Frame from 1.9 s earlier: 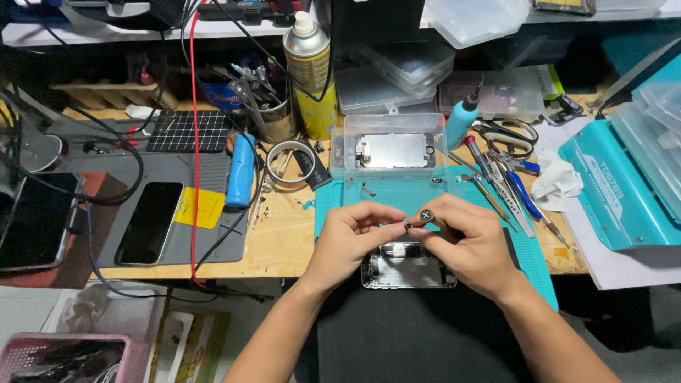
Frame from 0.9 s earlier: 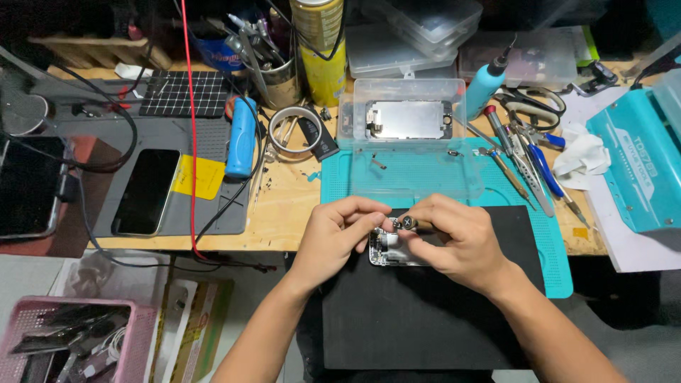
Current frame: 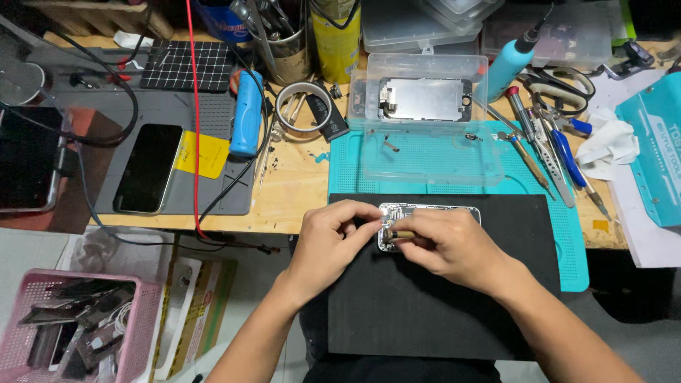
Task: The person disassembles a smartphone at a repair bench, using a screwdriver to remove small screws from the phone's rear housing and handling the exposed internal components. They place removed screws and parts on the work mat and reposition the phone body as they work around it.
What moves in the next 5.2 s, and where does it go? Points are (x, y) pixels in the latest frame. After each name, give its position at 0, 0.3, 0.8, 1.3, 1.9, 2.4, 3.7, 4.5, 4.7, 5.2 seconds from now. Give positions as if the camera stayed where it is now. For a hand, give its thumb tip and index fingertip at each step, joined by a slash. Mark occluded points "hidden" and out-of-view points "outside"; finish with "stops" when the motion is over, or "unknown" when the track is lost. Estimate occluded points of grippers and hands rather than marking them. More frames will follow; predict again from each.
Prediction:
bronze precision screwdriver: (403, 234) (404, 233) (409, 219) (418, 215) (413, 219) (406, 231) (395, 237) (416, 218) (442, 200) (507, 181)
open smartphone rear housing: (428, 217) (428, 217) (428, 217) (428, 217) (428, 217) (428, 217) (426, 218) (416, 230) (424, 231) (430, 230)
tiny dark phone component: (385, 223) (387, 226) (391, 217) (394, 211) (395, 212) hidden hidden hidden hidden hidden
left hand: (377, 225)/(378, 214) (384, 230)/(386, 220) (383, 220)/(387, 210) (384, 215)/(389, 207) (384, 217)/(386, 209) (371, 242)/(369, 219) (378, 254)/(376, 237) (382, 257)/(379, 242) (383, 256)/(380, 243) (381, 218)/(379, 211)
right hand: (401, 246)/(395, 229) (402, 243)/(396, 227) (405, 227)/(401, 213) (409, 223)/(407, 213) (409, 228)/(408, 218) (404, 242)/(405, 232) (396, 246)/(398, 241) (414, 224)/(406, 215) (435, 205)/(424, 196) (523, 161)/(486, 167)

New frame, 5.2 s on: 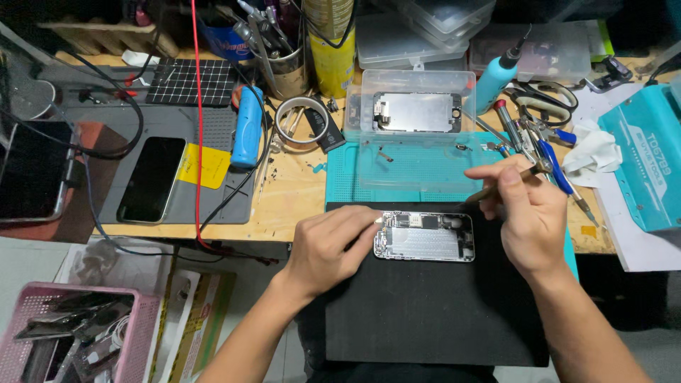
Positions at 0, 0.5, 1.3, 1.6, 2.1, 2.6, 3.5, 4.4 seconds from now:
bronze precision screwdriver: (496, 188) (504, 148) (423, 129) (433, 124) (442, 124) (450, 127) (489, 137) (492, 139)
left hand: (376, 224)/(374, 217) (399, 143)/(401, 129) (367, 145)/(372, 132) (363, 141)/(369, 129) (379, 142)/(380, 131) (386, 146)/(386, 134) (423, 159)/(419, 150) (421, 156)/(419, 151)
right hand: (509, 168)/(475, 175) (488, 151)/(486, 137) (413, 137)/(407, 127) (424, 132)/(421, 122) (431, 131)/(426, 124) (443, 135)/(435, 127) (489, 141)/(481, 127) (489, 145)/(484, 132)

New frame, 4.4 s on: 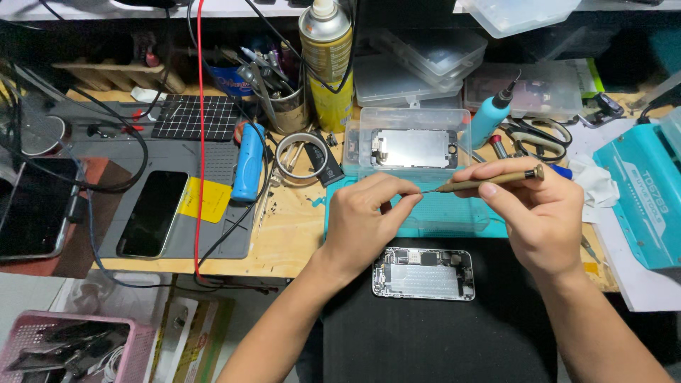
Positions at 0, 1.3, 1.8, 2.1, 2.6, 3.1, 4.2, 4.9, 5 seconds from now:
bronze precision screwdriver: (486, 181) (484, 179) (490, 181) (482, 201) (414, 265) (402, 270) (370, 283) stops
open smartphone rear housing: (424, 273) (424, 273) (424, 273) (424, 273) (424, 273) (424, 273) (421, 258) (421, 251) (422, 250)
left hand: (417, 196)/(415, 191) (417, 196)/(415, 192) (413, 196)/(404, 192) (378, 198)/(371, 195) (366, 309)/(356, 306) (368, 323)/(358, 321) (369, 304)/(359, 299) (365, 298)/(362, 289) (365, 296)/(357, 288)
right hand: (484, 186)/(479, 174) (480, 183)/(475, 172) (485, 184)/(480, 172) (474, 209)/(474, 191) (412, 276)/(419, 232) (402, 279)/(402, 239) (381, 296)/(360, 259) (378, 290)/(361, 263) (379, 299)/(359, 267)

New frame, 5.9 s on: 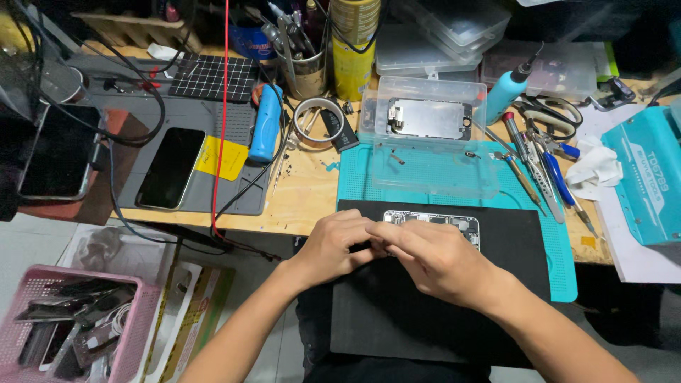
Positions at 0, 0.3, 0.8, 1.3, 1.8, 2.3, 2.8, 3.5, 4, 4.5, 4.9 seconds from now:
bronze precision screwdriver: (379, 242) (400, 236) (491, 196) (530, 193) (529, 196) (520, 198) (510, 197) (417, 232) (410, 232) (390, 236) (403, 222)
open smartphone rear housing: (432, 220) (428, 234) (438, 237) (438, 237) (438, 237) (438, 237) (438, 237) (431, 237) (431, 238) (430, 218) (430, 234)
left hand: (373, 253)/(374, 246) (374, 254)/(373, 245) (422, 205)/(416, 200) (456, 189)/(453, 184) (461, 191)/(459, 185) (456, 193)/(454, 188) (418, 195)/(417, 173) (384, 261)/(384, 246) (383, 261)/(383, 246) (384, 259)/(387, 244) (391, 252)/(384, 242)
right hand: (390, 249)/(368, 225) (405, 248)/(391, 214) (482, 205)/(495, 183) (518, 201)/(586, 162) (517, 204)/(579, 166) (508, 210)/(557, 171) (495, 207)/(535, 167) (421, 246)/(416, 208) (412, 244)/(409, 211) (397, 245)/(379, 214) (412, 237)/(403, 198)

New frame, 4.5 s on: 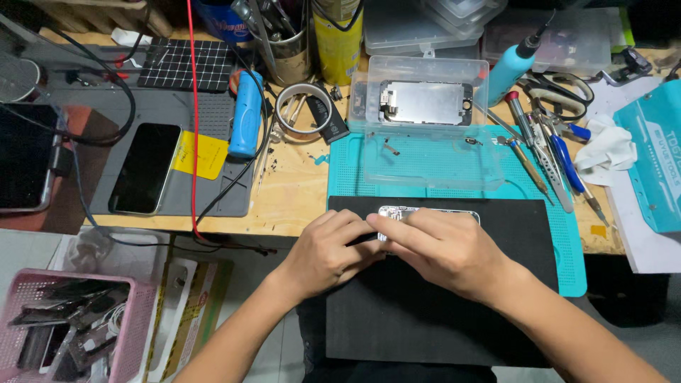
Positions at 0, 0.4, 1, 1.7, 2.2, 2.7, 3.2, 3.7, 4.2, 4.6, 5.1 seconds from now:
bronze precision screwdriver: (385, 237) (398, 223) (411, 221) (413, 218) (405, 223) (468, 129) (425, 121) (457, 117) (506, 114) (524, 110) (546, 119)
open smartphone rear housing: (428, 214) (428, 231) (436, 228) (440, 214) (448, 209) (445, 223) stops
left hand: (379, 260)/(383, 244) (386, 252)/(379, 242) (396, 250)/(390, 239) (396, 248)/(391, 236) (396, 249)/(396, 237) (397, 224)/(381, 218) (383, 113)/(387, 97) (409, 139)/(414, 114) (424, 155)/(429, 122) (434, 156)/(440, 121) (456, 159)/(462, 121)
right hand: (393, 246)/(372, 215) (408, 238)/(397, 198) (417, 236)/(405, 197) (410, 226)/(407, 187) (412, 230)/(398, 198) (461, 138)/(464, 120) (421, 128)/(423, 115) (452, 126)/(454, 110) (493, 125)/(503, 107) (515, 116)/(531, 100) (536, 123)/(554, 109)

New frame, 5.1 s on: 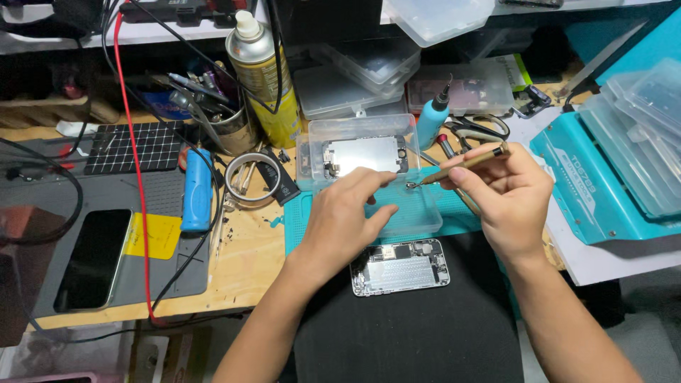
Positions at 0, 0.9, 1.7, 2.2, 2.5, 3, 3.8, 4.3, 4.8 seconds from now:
bronze precision screwdriver: (463, 166) (445, 165) (437, 166) (435, 165) (434, 165) (429, 166) (432, 164) (433, 166) (428, 180)
left hand: (395, 210)/(393, 176) (393, 206)/(383, 188) (389, 201)/(382, 193) (385, 200)/(382, 192) (381, 200)/(380, 191) (376, 203)/(375, 197) (368, 201)/(368, 194) (368, 199)/(364, 194) (371, 203)/(362, 202)
right hand: (456, 170)/(467, 157) (445, 165)/(451, 152) (437, 168)/(443, 155) (436, 166)/(441, 153) (433, 166)/(439, 154) (425, 170)/(430, 156) (432, 167)/(435, 150) (433, 170)/(438, 148) (427, 187)/(436, 167)

